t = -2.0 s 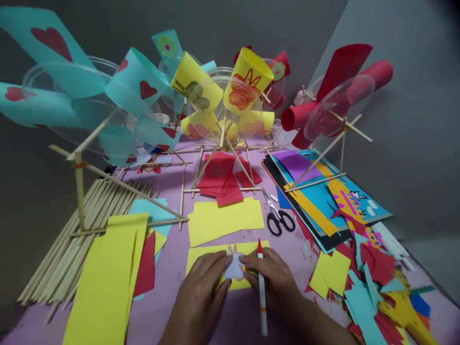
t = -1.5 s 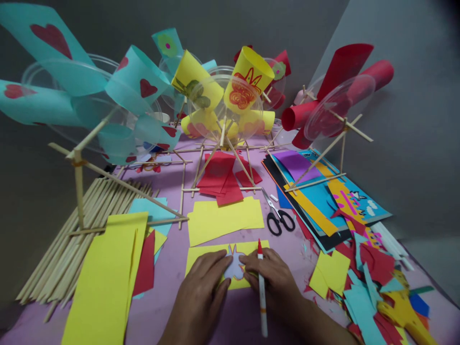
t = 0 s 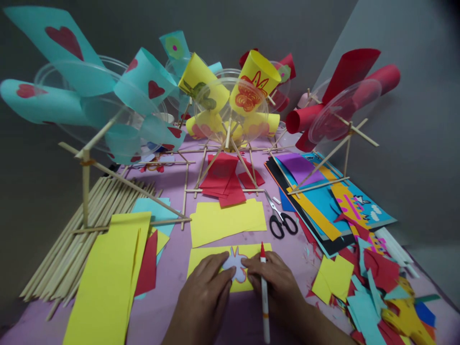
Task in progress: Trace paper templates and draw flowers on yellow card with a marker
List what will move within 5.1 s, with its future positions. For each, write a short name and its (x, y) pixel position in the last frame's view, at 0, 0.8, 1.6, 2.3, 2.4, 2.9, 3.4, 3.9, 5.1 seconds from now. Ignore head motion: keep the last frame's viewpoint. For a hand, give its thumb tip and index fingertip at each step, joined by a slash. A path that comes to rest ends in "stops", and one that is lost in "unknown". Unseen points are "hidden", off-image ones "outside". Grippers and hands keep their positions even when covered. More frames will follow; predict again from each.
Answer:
white marker with red tip: (264, 291) (260, 290) (254, 287) (274, 270) (263, 255) (257, 260) (259, 247) (254, 248) (253, 247)
left hand: (226, 279)/(237, 271) (227, 281)/(237, 273) (234, 306)/(249, 275) (240, 291)/(244, 264) (241, 289)/(243, 264) (247, 284)/(244, 265) stops
right hand: (253, 273)/(242, 269) (247, 273)/(241, 268) (249, 275)/(239, 278) (247, 251)/(237, 248) (241, 243)/(230, 246) (239, 245)/(232, 245) (238, 244)/(242, 259) (233, 247)/(240, 262) (234, 246)/(239, 262)

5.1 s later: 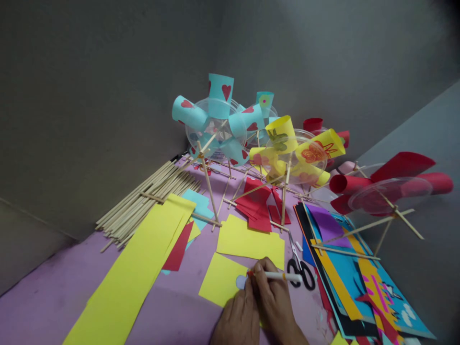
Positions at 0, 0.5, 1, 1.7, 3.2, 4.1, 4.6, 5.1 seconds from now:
right hand: (256, 264)/(254, 284) (257, 263)/(254, 282) (261, 263)/(256, 279) (256, 268)/(254, 286) (255, 268)/(253, 286) (251, 268)/(250, 286) (248, 268)/(247, 285) (247, 268)/(245, 286)

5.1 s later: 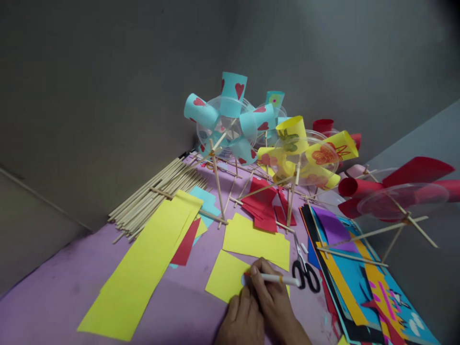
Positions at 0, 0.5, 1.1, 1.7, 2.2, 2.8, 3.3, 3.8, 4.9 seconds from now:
white marker with red tip: (272, 278) (270, 279) (269, 280) (268, 280) (268, 279) (290, 272) (278, 322) (275, 314) (312, 336)
pale lavender paper template: (244, 281) (244, 281) (244, 281) (244, 281) (244, 281) (244, 281) (244, 281) (258, 290) (256, 289)
left hand: (259, 315)/(258, 298) (259, 315)/(259, 300) (258, 315)/(260, 296) (259, 316)/(260, 299) (264, 316)/(257, 302) (257, 313)/(258, 291) (251, 308)/(262, 287) unknown
right hand: (253, 266)/(251, 283) (250, 270)/(249, 288) (248, 271)/(247, 289) (248, 271)/(247, 290) (248, 270)/(247, 289) (272, 256)/(267, 271) (272, 291)/(259, 300) (270, 284)/(260, 296) (289, 297)/(270, 292)

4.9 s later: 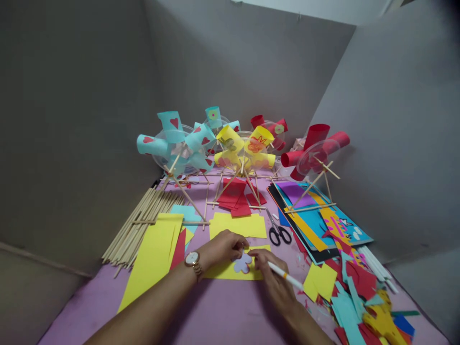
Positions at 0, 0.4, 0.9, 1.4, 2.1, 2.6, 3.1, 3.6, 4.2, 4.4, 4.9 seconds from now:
white marker with red tip: (278, 270) (275, 253) (256, 259) stops
left hand: (249, 258)/(249, 250) (246, 256)/(246, 259) (241, 257)/(248, 258) (237, 257)/(247, 259) (237, 257)/(248, 258) (238, 258)/(248, 257) (237, 258)/(247, 259) (235, 259)/(247, 258) stops
right hand: (258, 254)/(249, 259) (251, 243)/(252, 256) (242, 252)/(245, 266) (239, 255)/(238, 264) (239, 253)/(234, 259) (239, 253)/(235, 260) (238, 256)/(238, 266) (237, 255)/(232, 259) (239, 254)/(234, 260) (240, 253)/(236, 262) (242, 253)/(242, 266)

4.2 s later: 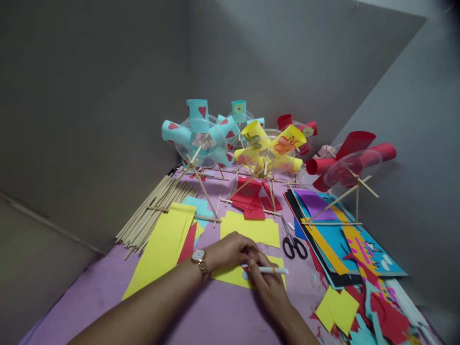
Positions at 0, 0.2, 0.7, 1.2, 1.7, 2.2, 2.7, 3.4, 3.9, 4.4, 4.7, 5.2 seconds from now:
white marker with red tip: (264, 269) (265, 269) (268, 269) (273, 268) (269, 272) (268, 277) (266, 277) (268, 276) (270, 274) (277, 273) (274, 275) (272, 276)
right hand: (250, 258)/(243, 263) (252, 258)/(246, 266) (254, 258)/(252, 272) (256, 257)/(258, 273) (252, 261)/(254, 275) (249, 266)/(250, 274) (250, 267)/(250, 275) (252, 266)/(252, 274) (254, 265)/(255, 274) (258, 265)/(260, 274) (255, 266)/(257, 275) (253, 267)/(256, 275)

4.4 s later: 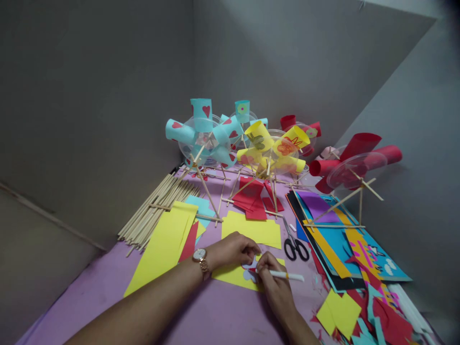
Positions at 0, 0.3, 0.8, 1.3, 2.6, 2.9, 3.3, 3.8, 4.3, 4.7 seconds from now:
right hand: (259, 265)/(261, 275) (256, 266)/(258, 275) (255, 267)/(257, 276) (254, 267)/(256, 275) (254, 267)/(256, 276) (252, 268)/(255, 277) (252, 271)/(255, 280) stops

